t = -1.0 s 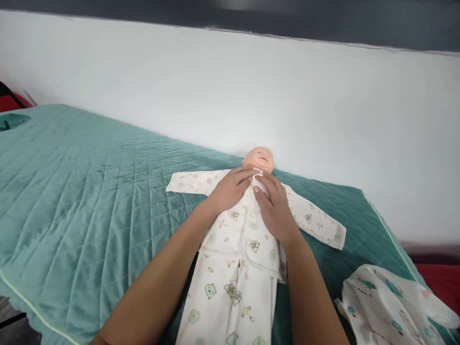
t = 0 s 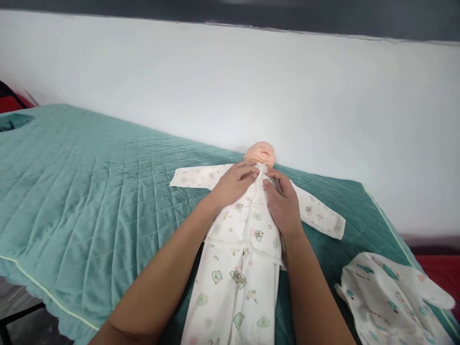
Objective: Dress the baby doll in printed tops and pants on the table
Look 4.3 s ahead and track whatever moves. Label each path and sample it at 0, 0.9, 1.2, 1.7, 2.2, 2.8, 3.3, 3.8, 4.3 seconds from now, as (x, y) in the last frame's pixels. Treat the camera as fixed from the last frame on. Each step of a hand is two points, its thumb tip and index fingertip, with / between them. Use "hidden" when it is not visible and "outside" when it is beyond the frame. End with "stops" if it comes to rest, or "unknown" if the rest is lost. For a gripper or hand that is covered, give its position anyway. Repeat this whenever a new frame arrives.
white printed baby top: (250, 208) (257, 219) (257, 222) (256, 225) (253, 219) (249, 221) stops
left hand: (256, 174)/(264, 179) (259, 185)/(260, 184) (256, 187)/(262, 186) (255, 190)/(263, 184) (253, 198)/(256, 202) (253, 207)/(257, 206) (254, 210)/(255, 205) (256, 207)/(251, 206) (256, 207)/(263, 208)
right hand: (265, 181)/(265, 174) (261, 198)/(256, 186) (263, 198)/(266, 186) (267, 199)/(268, 194) (263, 205)/(262, 204) (255, 208)/(260, 208) (255, 208)/(261, 205) (258, 208)/(260, 205) (262, 201)/(266, 202)

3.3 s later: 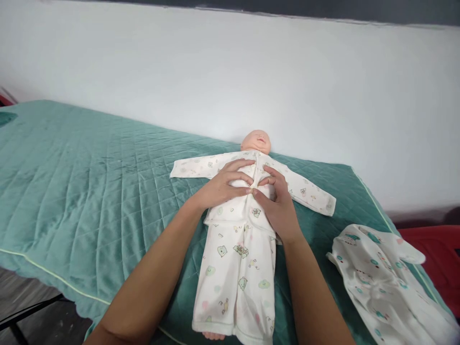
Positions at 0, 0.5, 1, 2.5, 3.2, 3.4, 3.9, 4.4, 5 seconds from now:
white printed baby top: (252, 191) (252, 191) (253, 191) (245, 190) (279, 185) (283, 188) (282, 192) (293, 197) (217, 192)
left hand: (254, 192)/(254, 188) (256, 189)/(250, 189) (255, 189)/(262, 190) (254, 189)/(250, 190) (224, 167)/(223, 165) (201, 171)/(208, 166) (212, 169)/(220, 161) (207, 159)/(215, 157) (214, 173)/(214, 156)
right hand: (254, 190)/(260, 187) (257, 190)/(259, 187) (261, 183)/(264, 184) (271, 180)/(274, 177) (279, 183)/(281, 179) (287, 185)/(288, 180) (286, 180)/(285, 168) (295, 171)/(291, 170) (220, 167)/(218, 158)

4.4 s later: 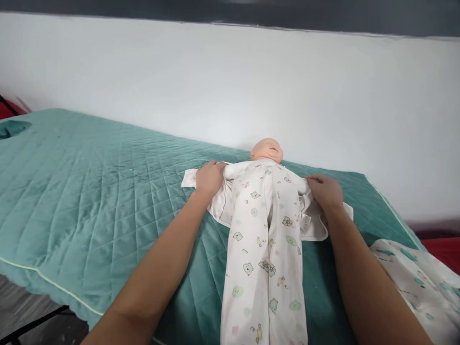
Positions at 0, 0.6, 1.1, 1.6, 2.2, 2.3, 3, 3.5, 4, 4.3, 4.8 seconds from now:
baby doll: (266, 206) (266, 206) (271, 210) (281, 209) (273, 206) (273, 206) (265, 204) (255, 197) (249, 191) (247, 191) (242, 188)
white printed baby top: (309, 209) (227, 204) (225, 208) (229, 202) (224, 203) (223, 202) (317, 218) (319, 223) (317, 215) (317, 220) (314, 216)
left hand: (220, 169)/(226, 166) (227, 183)/(226, 166) (223, 181)/(224, 166) (216, 178)/(214, 173) (222, 173)/(222, 164) (221, 172)/(221, 164) (224, 176)/(227, 163) (306, 194)/(302, 191) (297, 183)/(300, 178) (299, 189)/(300, 183) (293, 180)/(294, 174)
right hand: (309, 181)/(304, 179) (236, 178)/(232, 168) (235, 176)/(231, 173) (251, 167)/(243, 164) (255, 163)/(251, 156) (280, 164)/(277, 159) (311, 189)/(307, 179) (312, 190)/(311, 188) (321, 192)/(318, 190) (319, 192)/(317, 192) (323, 192)/(321, 191)

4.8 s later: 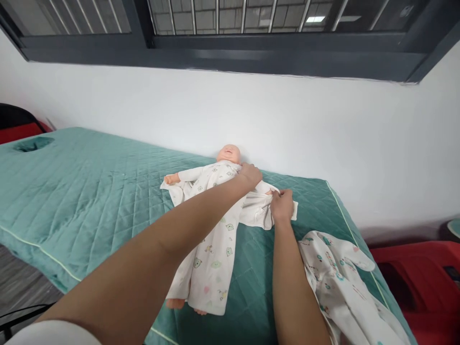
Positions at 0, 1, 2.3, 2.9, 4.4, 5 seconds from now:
white printed baby pants: (207, 257) (207, 257) (197, 251) (200, 257) (205, 236) (207, 240)
left hand: (252, 182)/(257, 177) (249, 188)/(251, 181) (212, 185)/(206, 195) (188, 207)/(190, 200) (198, 190)/(204, 182) (208, 194)/(203, 193)
right hand: (278, 192)/(278, 192) (280, 188)/(278, 179) (216, 197)/(226, 198) (225, 217)/(231, 223) (224, 210)/(232, 214) (225, 208)/(232, 212)

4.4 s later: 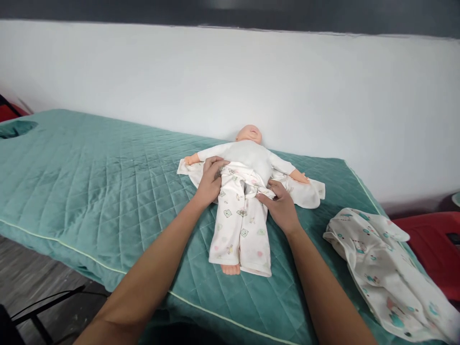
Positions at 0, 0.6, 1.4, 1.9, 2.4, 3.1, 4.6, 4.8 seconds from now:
white printed baby pants: (241, 220) (244, 225) (242, 230) (240, 222) (241, 220) (236, 225) (228, 255) hidden
left hand: (223, 174)/(230, 165) (236, 177)/(230, 177) (232, 214)/(224, 203) (235, 197)/(226, 191) (228, 210)/(220, 210) (226, 266)/(223, 212) unknown
right hand: (256, 193)/(262, 197) (255, 191)/(262, 195) (256, 213)/(270, 222) (256, 204)/(259, 208) (247, 207)/(255, 203) (235, 264)/(246, 228) unknown

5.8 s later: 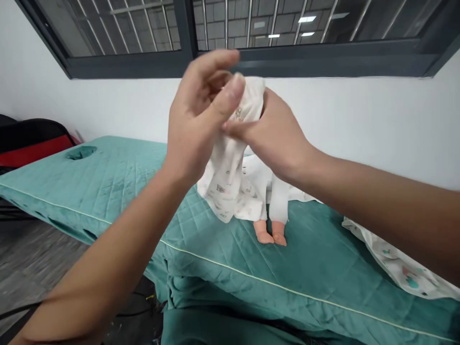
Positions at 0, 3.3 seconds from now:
white printed baby top: (298, 195) (263, 182)
left hand: (237, 91)/(242, 82) (233, 193)/(238, 189)

